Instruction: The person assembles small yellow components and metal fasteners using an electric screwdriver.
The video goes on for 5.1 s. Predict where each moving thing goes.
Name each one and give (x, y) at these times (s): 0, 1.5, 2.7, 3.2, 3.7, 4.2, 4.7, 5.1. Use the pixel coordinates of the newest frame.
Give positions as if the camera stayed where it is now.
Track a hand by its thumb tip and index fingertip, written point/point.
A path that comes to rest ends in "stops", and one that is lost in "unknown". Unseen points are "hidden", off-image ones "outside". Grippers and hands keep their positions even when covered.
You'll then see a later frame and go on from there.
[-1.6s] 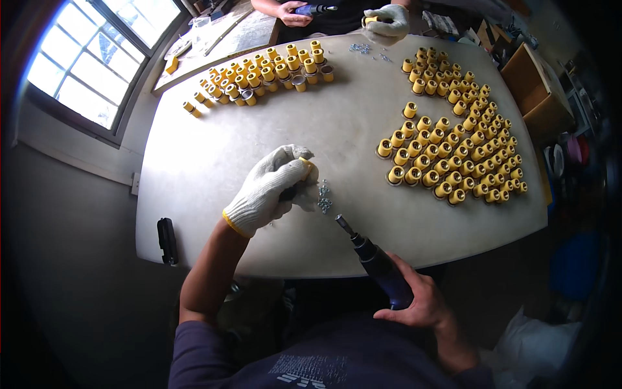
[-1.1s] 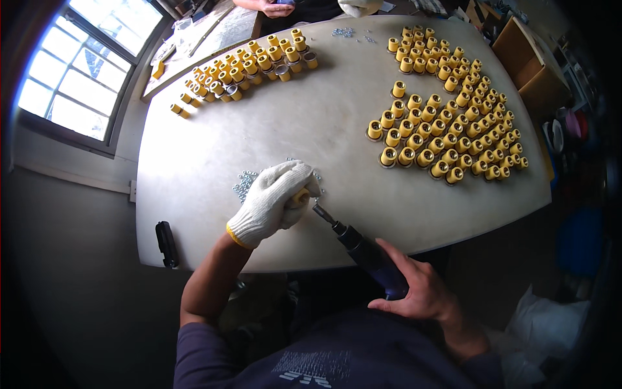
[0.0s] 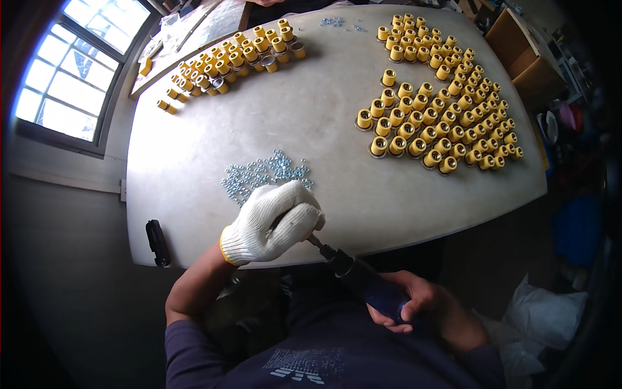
blue and black electric screwdriver: (367, 283) (388, 264) (388, 249) (378, 251) (377, 250) (382, 249) (382, 244) (381, 243)
small silver nut: hidden hidden hidden hidden (319, 202) (333, 201) (338, 194) (337, 193)
left hand: (310, 213)/(311, 219) (342, 136)/(336, 119) (300, 150)/(293, 157) (317, 184)/(316, 205) (316, 186)/(314, 203) (323, 210)/(322, 214) (225, 77)/(208, 70) (225, 68)/(213, 67)
right hand: (397, 323)/(355, 288) (391, 313)/(395, 246) (387, 307)/(394, 237) (373, 299)/(383, 231) (374, 294)/(382, 230) (375, 298)/(386, 228) stops

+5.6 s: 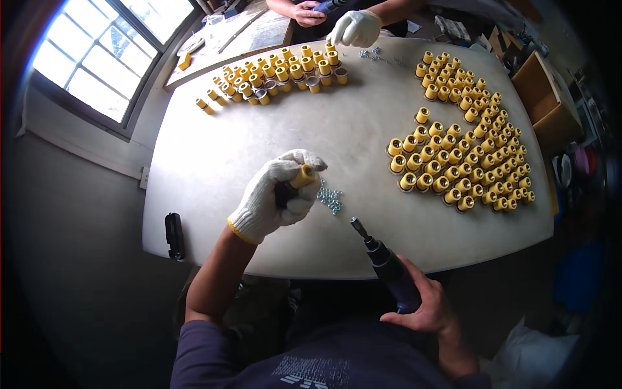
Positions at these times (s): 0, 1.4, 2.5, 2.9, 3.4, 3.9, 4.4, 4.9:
blue and black electric screwdriver: (393, 272) (379, 285) (395, 286) (397, 286) (403, 279) (402, 278) (393, 281) (383, 276)
yellow cylindrical component: (302, 177) (340, 236) (359, 165) (367, 160) (379, 153) stops
left hand: (295, 163)/(315, 164) (345, 209)/(339, 224) (362, 180)/(358, 166) (360, 167)/(351, 158) (306, 160)/(306, 155) (308, 172)/(314, 169) (305, 162)/(306, 158) (340, 219)/(335, 205)
right hand: (380, 321)/(399, 256) (376, 329)/(388, 267) (394, 335)/(403, 269) (392, 334)/(403, 270) (398, 337)/(404, 272) (395, 333)/(404, 269) (389, 335)/(396, 270) (372, 328)/(388, 258)

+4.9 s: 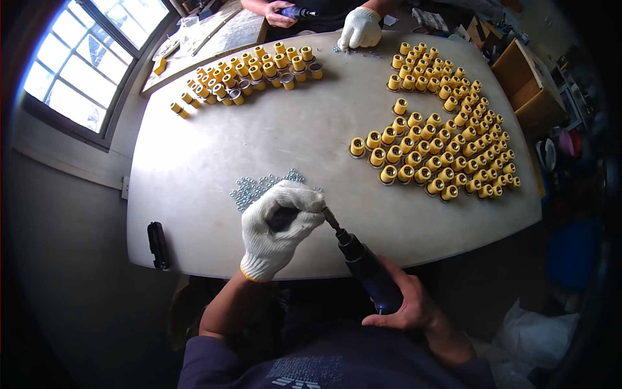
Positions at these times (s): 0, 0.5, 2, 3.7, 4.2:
blue and black electric screwdriver: (369, 271) (369, 269) (364, 277) (371, 293) (386, 286)
yellow cylindrical component: hidden hidden (299, 202) hidden (351, 164)
left hand: (320, 217)/(313, 204) (322, 220)/(319, 206) (294, 181)/(304, 191) (325, 239)/(322, 235) (352, 182)/(341, 170)
right hand: (363, 325)/(373, 253) (362, 317)/(373, 249) (362, 323)/(374, 256) (393, 341)/(363, 290) (389, 333)/(388, 267)

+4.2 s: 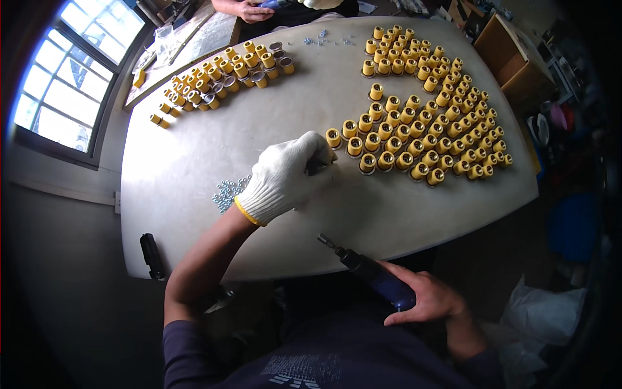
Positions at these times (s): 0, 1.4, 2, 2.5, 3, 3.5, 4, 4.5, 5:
blue and black electric screwdriver: (377, 278) (394, 246) (396, 249) (377, 258) (363, 269) (362, 261) (367, 262) (377, 268) (387, 274)
yellow cylindrical component: (328, 157) (373, 132) stops
left hand: (331, 175)/(319, 164) (294, 182)/(292, 169) (295, 197)/(294, 193) (298, 188)/(297, 185) (310, 216)/(303, 205) (309, 216)/(304, 202) (251, 71)/(232, 72) (296, 162)/(295, 151) (303, 174)/(296, 173)
right hand: (385, 326)/(378, 258) (395, 311)/(392, 239) (391, 314)/(388, 242) (373, 316)/(377, 245) (357, 322)/(365, 245) (359, 312)/(366, 241) (360, 315)/(369, 243) unknown

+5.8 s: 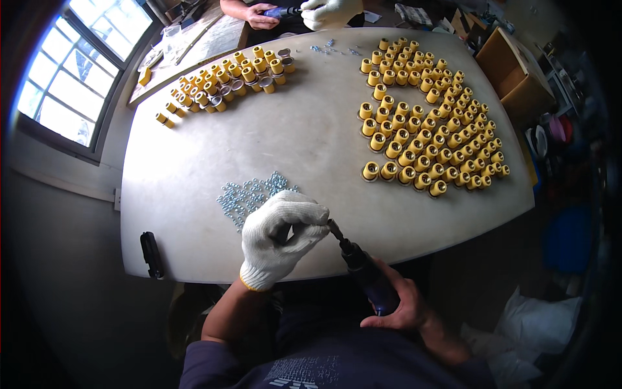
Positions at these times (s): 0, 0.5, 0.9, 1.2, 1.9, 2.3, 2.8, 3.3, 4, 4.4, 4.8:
blue and black electric screwdriver: (369, 277) (369, 275) (374, 275) (369, 276) (356, 280) (345, 277) (350, 290) (352, 296) (377, 279) (386, 277) (379, 276)
yellow cylindrical component: hidden hidden hidden (239, 74) (266, 213) (284, 231) hidden hidden (338, 163) stops
small silver nut: (329, 222) (335, 222) (338, 222) (328, 225) (304, 230) hidden hidden hidden hidden hidden hidden
left hand: (326, 229)/(318, 213) (320, 229)/(317, 211) (250, 85)/(236, 83) (255, 75)/(242, 76) (259, 181)/(278, 206) (285, 200)/(290, 224) (300, 220)/(299, 237) (303, 239)/(300, 244) (345, 171)/(338, 149) (296, 186)/(296, 180) (295, 200)/(293, 194)

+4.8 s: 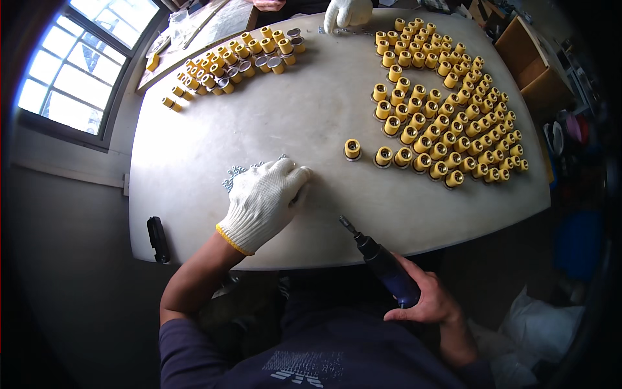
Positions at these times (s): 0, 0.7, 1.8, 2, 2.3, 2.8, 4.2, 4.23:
blue and black electric screwdriver: (388, 269) (385, 271) (382, 267) (386, 268) (380, 264) (383, 266) (366, 282) (366, 284)
yellow cylindrical component: hidden hidden hidden hidden hidden (277, 66) (316, 235) (316, 232)
left hand: (304, 186)/(302, 180) (306, 185)/(301, 181) (324, 218)/(332, 218) (321, 185)/(319, 180) (286, 66)/(269, 59) (285, 73)/(271, 70) (320, 214)/(320, 219) (321, 217)/(320, 221)
right hand: (383, 321)/(391, 253) (381, 321)/(390, 251) (376, 305)/(387, 247) (374, 312)/(390, 247) (370, 312)/(386, 243) (372, 316)/(389, 248) (366, 325)/(370, 260) (367, 327)/(369, 263)

